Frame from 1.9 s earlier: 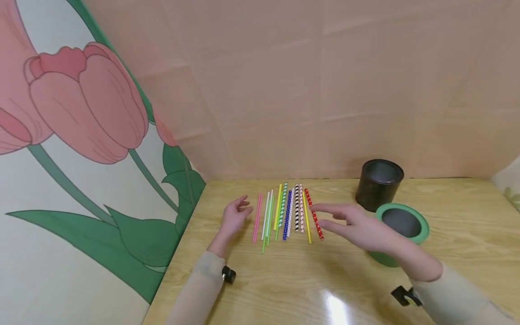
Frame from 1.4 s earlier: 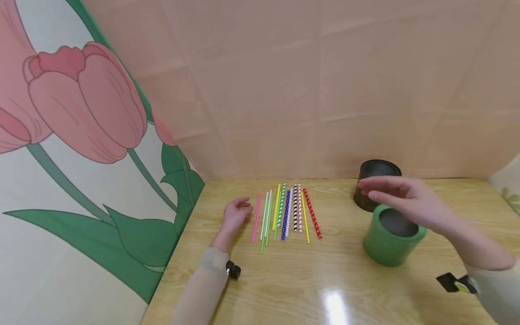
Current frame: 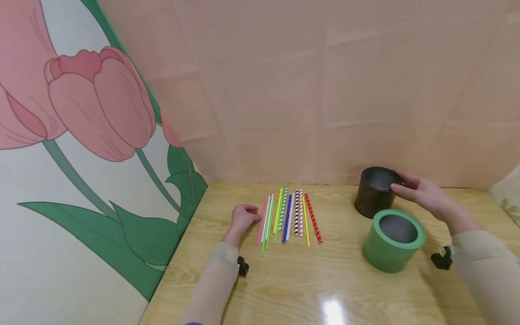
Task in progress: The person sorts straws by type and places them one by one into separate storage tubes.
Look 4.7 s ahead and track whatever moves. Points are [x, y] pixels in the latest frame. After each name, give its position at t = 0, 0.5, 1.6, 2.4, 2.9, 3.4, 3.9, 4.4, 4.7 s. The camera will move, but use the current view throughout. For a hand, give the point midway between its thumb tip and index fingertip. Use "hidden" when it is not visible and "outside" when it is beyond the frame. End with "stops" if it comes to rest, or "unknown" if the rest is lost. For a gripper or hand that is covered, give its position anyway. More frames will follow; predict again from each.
pink straw: [261, 221] [260, 221] [254, 222] [252, 224] [249, 222] [249, 210] [246, 203] [264, 182] [287, 173]
left hand: [269, 213] [269, 214] [266, 219] [265, 219] [262, 214] [258, 203] [255, 196] [276, 182] [298, 172]

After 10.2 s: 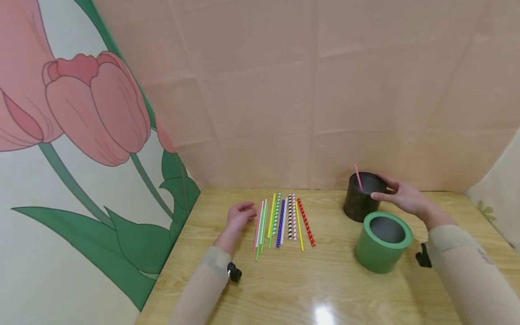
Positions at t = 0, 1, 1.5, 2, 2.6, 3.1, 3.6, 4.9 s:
pink straw: [258, 226] [258, 226] [258, 224] [250, 226] [247, 226] [247, 226] [244, 226] [244, 217]
left hand: [264, 207] [266, 216] [267, 218] [261, 221] [259, 222] [259, 221] [257, 219] [255, 211]

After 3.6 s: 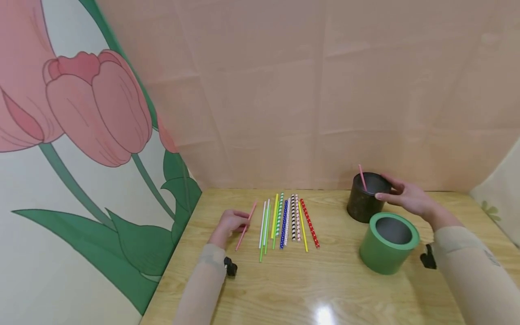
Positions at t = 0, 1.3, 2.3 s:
pink straw: [246, 227] [247, 218] [250, 213]
left hand: [259, 220] [257, 212] [259, 208]

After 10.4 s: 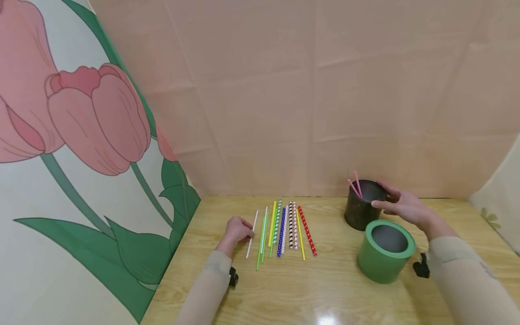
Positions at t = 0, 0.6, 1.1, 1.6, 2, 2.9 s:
pale pinkish-white straw: [252, 234] [250, 233] [246, 229] [247, 218] [249, 209] [269, 200]
left hand: [262, 233] [261, 231] [260, 228] [259, 218] [260, 209] [281, 201]

